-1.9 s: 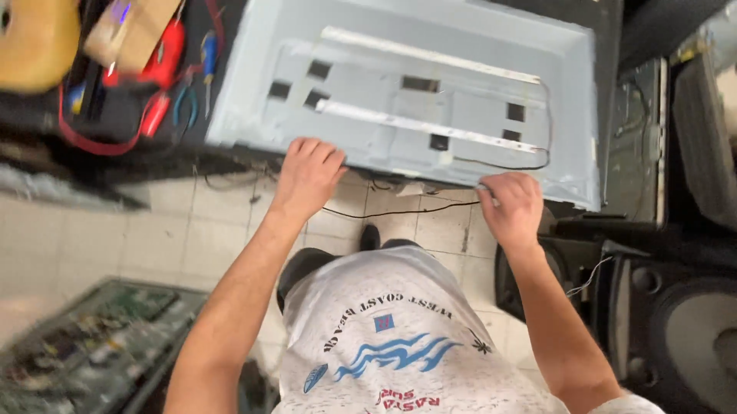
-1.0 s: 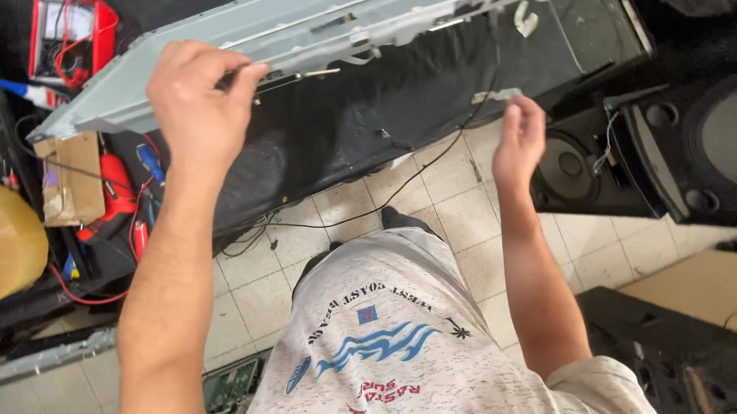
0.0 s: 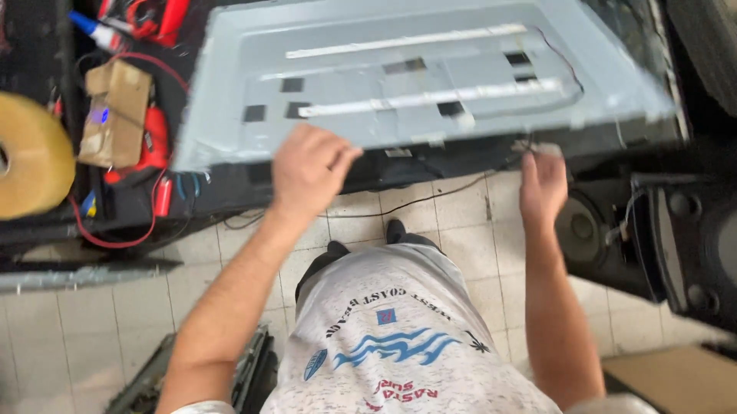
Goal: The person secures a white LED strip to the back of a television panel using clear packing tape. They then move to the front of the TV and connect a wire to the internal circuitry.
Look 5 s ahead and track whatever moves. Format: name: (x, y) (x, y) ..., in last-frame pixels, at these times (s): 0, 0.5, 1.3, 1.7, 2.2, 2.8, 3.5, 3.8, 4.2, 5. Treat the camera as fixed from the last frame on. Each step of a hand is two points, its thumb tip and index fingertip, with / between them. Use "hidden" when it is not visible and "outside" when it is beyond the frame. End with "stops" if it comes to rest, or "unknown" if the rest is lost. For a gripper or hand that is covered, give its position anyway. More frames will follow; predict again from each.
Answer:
grey metal TV panel with LED strips: (415, 80) (408, 97) (360, 105) stops
large roll of clear packing tape: (17, 158) (17, 158) (17, 158) (17, 158) (17, 158) outside outside outside outside outside
black plastic TV back cover with speakers: hidden hidden hidden (88, 37) (88, 37) (88, 37) (108, 71) (113, 75) (109, 52) (25, 13)
black power cord: (461, 187) (428, 188) stops
left hand: (361, 147)/(352, 151) (362, 188)/(357, 190) (249, 364)/(253, 358) (173, 356)/(178, 353) (114, 273)/(104, 262) (65, 190)/outside outside outside outside outside
right hand: (525, 159)/(539, 156) (471, 230)/(470, 230) (408, 221)/(412, 224) (351, 258)/(360, 264) (228, 260)/(249, 267) (86, 192)/(85, 179) (129, 158)/(144, 154) (137, 147)/(147, 148) (118, 116)/(130, 109) outside

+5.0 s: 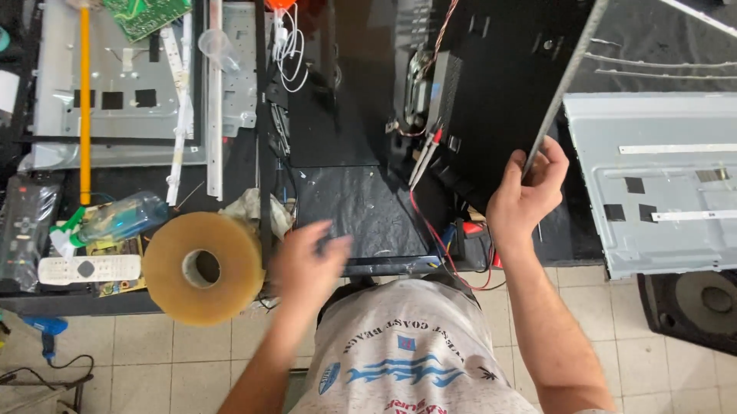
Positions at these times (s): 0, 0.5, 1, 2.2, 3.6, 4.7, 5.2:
grey metal TV panel with LED strips: (662, 184) (662, 184) hidden (721, 161) outside outside hidden
black plastic TV back cover with speakers: (495, 86) (541, 88) (716, 198) (607, 265) (688, 209) outside outside
pair of test probes with red and black leads: (425, 159) (397, 187) (425, 168) hidden (380, 189) stops
left hand: (344, 245)/(324, 218) (400, 208)/(402, 216) (434, 202)/(416, 169) (637, 370)/(595, 328) (728, 245)/(694, 248) outside unknown
right hand: (520, 155)/(538, 142) (569, 160)/(596, 148) outside outside outside outside outside

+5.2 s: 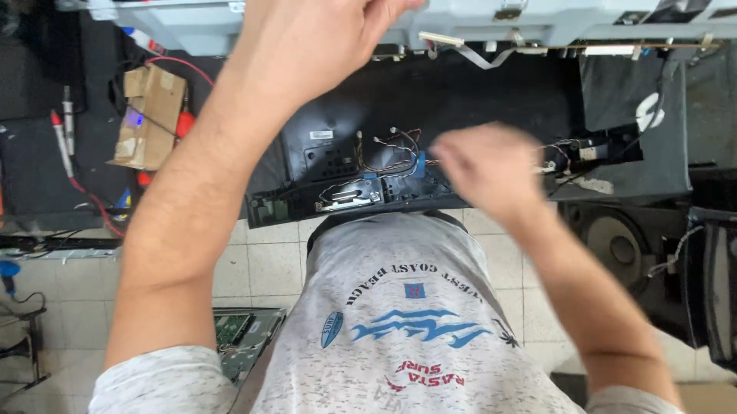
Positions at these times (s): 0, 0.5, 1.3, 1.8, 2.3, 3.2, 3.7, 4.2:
grey metal TV panel with LED strips: hidden hidden (494, 8) (438, 38) (389, 64) (326, 74) stops
twisted wire harness with white connectors: (397, 152) (399, 143) (415, 137) (403, 129) (398, 124) (367, 91) (359, 92) (355, 92)
right hand: (452, 145)/(457, 160) (383, 165)/(387, 171) (376, 176)/(377, 174) (405, 133)/(402, 129) (383, 123)/(389, 117) (357, 88)/(362, 83) (353, 96)/(359, 90) (351, 97)/(357, 86)

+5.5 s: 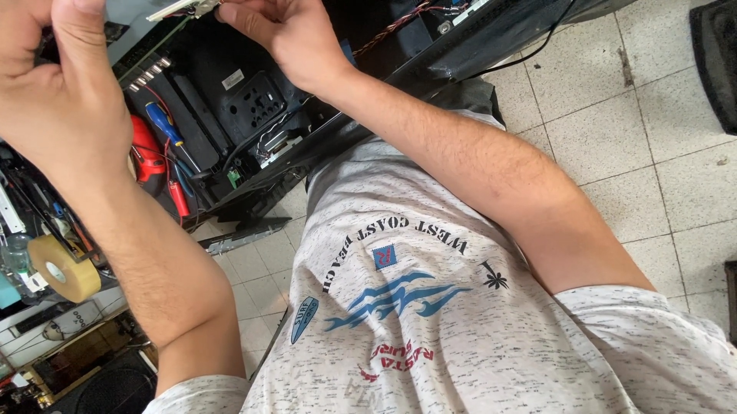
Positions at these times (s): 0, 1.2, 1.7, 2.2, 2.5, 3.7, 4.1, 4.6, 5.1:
grey metal TV panel with LED strips: (132, 21) (145, 24) (144, 25) (155, 26) (162, 21) (164, 25) (163, 25) (161, 23) (167, 23)
twisted wire harness with white connectors: (221, 7) (226, 14) (224, 22) (222, 24) (226, 23) (229, 28) stops
left hand: outside/(90, 27) outside/(101, 22) outside/(99, 24) outside/(116, 33) (111, 4)/(118, 34) (114, 5)/(121, 43) (114, 5)/(121, 39) (111, 6)/(118, 37) (119, 8)/(127, 40)
right hand: (223, 14)/(217, 1) (228, 18)/(222, 4) (226, 30)/(227, 29) (220, 35)/(222, 37) (225, 34)/(225, 33) (237, 34)/(233, 29) (236, 29)/(231, 28) (232, 38)/(232, 33) (232, 37)/(232, 36)

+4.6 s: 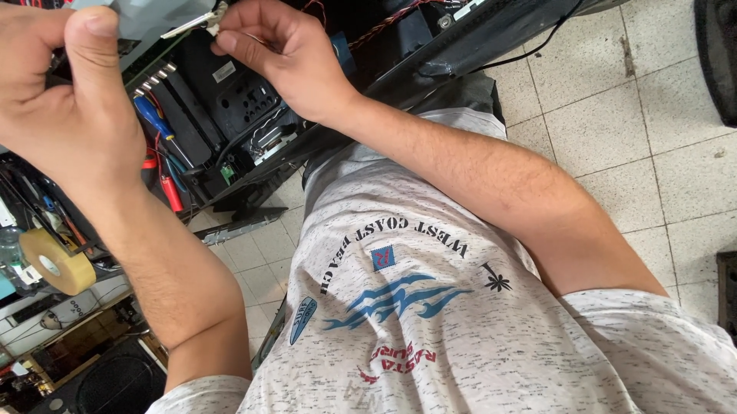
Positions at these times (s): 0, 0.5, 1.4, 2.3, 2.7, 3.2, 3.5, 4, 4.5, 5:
grey metal TV panel with LED strips: (147, 23) (154, 23) (160, 21) (165, 26) (136, 20) (135, 16) (137, 19) stops
twisted wire harness with white connectors: (218, 30) (221, 27) (222, 27) (226, 29) (232, 7) (219, 5) stops
left hand: (92, 7)/(102, 38) (100, 10)/(111, 41) (109, 14)/(114, 43) (115, 21)/(120, 50) outside/(88, 29) (72, 2)/(78, 16) (77, 8)/(83, 23) (82, 9)/(92, 26) (85, 10)/(93, 26) (78, 10)/(83, 27)
right hand: (224, 36)/(223, 30) (224, 34)/(223, 34) (227, 37)/(227, 30) (229, 40)/(227, 34) (236, 10)/(230, 6) (223, 8)/outside (222, 9)/(212, 5) (225, 8)/outside (224, 12)/outside (223, 11)/(213, 11)

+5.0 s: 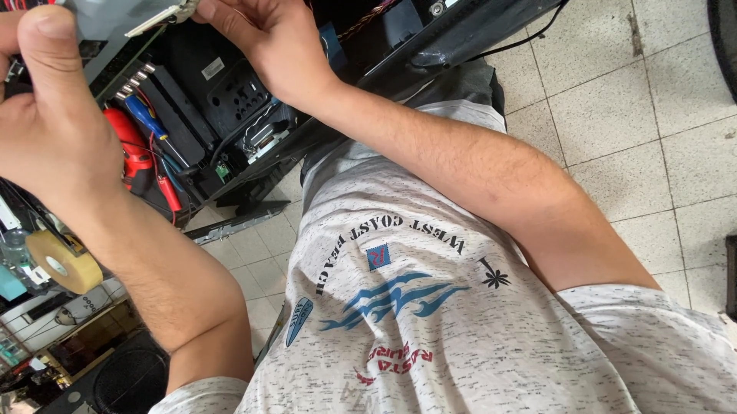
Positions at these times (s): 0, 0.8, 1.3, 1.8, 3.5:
twisted wire harness with white connectors: (199, 6) (209, 1) (219, 64) (211, 27) (203, 10)
left hand: (46, 15)/(56, 32) (53, 10)/(68, 33) (53, 18)/outside (55, 16)/(44, 8) (64, 16)/outside
right hand: (203, 9)/(194, 9) (223, 7)/(212, 23) (220, 7)/(222, 43) (216, 36)/(227, 34) (210, 12)/(221, 32)

